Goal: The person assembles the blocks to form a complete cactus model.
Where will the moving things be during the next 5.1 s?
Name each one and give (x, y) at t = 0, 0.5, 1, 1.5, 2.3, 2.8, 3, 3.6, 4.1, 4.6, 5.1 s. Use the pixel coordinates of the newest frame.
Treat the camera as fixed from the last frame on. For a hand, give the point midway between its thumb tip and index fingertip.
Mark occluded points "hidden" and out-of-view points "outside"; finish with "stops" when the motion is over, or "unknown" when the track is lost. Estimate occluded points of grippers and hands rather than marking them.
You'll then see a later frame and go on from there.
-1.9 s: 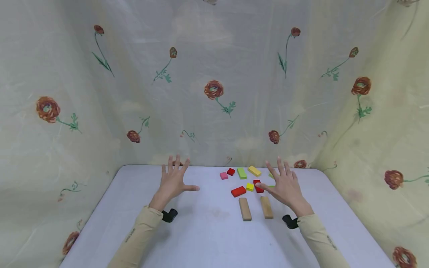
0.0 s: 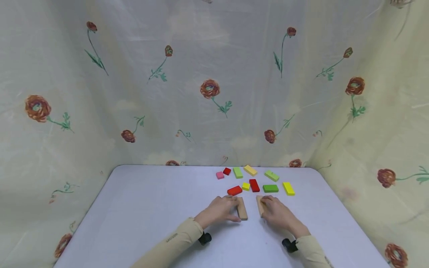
long natural wooden block: (242, 208) (242, 209) (241, 209) (228, 213) (210, 234) (212, 248) stops
left hand: (243, 208) (244, 206) (244, 205) (231, 209) (215, 227) (216, 241) (216, 242) (217, 243) (215, 250) stops

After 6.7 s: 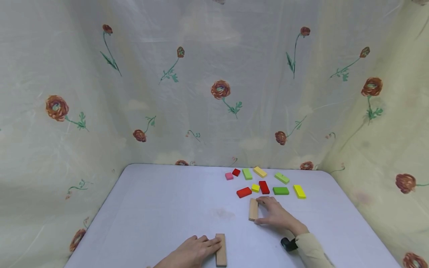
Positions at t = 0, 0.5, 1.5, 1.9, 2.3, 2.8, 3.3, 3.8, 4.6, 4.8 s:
long natural wooden block: (253, 209) (233, 211) (221, 217) (219, 221) stops
right hand: (256, 205) (237, 207) (224, 210) (223, 213) (223, 214) (228, 207) (246, 196) (258, 185) stops

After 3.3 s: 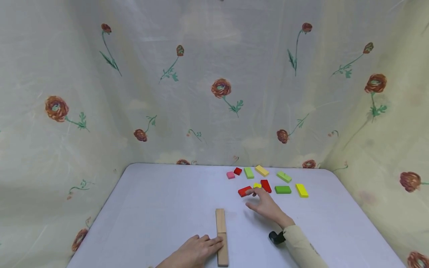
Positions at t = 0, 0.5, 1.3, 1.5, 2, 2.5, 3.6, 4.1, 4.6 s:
small yellow square block: (257, 186) (257, 186) (257, 187) (257, 188) (258, 191) (256, 199) (230, 201) (223, 200) (220, 202)
right hand: (248, 195) (259, 184) (259, 184) (259, 186) (260, 189) (258, 196) (234, 197) (227, 196) (224, 197)

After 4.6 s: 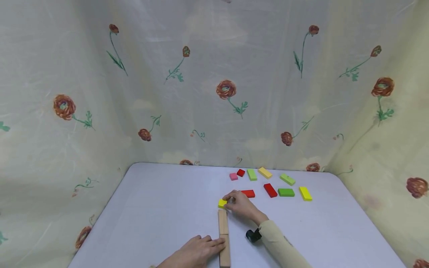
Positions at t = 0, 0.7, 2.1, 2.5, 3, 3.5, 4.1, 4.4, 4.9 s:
right hand: (227, 198) (227, 200) (240, 195) (261, 190) (292, 184) (307, 188) (308, 192) (307, 193) (305, 196)

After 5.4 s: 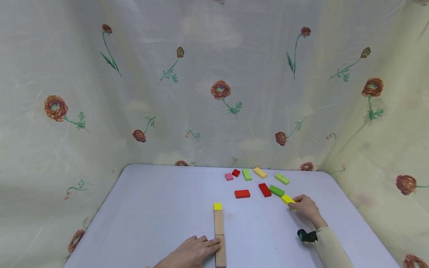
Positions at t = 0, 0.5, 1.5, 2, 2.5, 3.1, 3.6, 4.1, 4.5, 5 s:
bright yellow rectangular block: (289, 201) (272, 205) (239, 214) (232, 217) stops
right hand: (292, 199) (276, 202) (243, 209) (237, 211) (235, 212) (237, 204) (250, 188) (247, 188) (246, 190) (246, 192)

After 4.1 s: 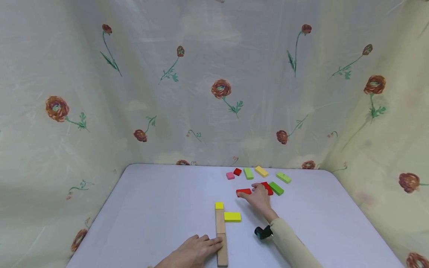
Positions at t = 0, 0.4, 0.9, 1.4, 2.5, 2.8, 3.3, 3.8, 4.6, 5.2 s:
red rectangular block: (244, 192) (243, 192) (244, 193) (243, 198) (240, 205) stops
right hand: (248, 187) (248, 189) (248, 191) (247, 194) (244, 199) (243, 201) (243, 201) (248, 195) (275, 183) (277, 185)

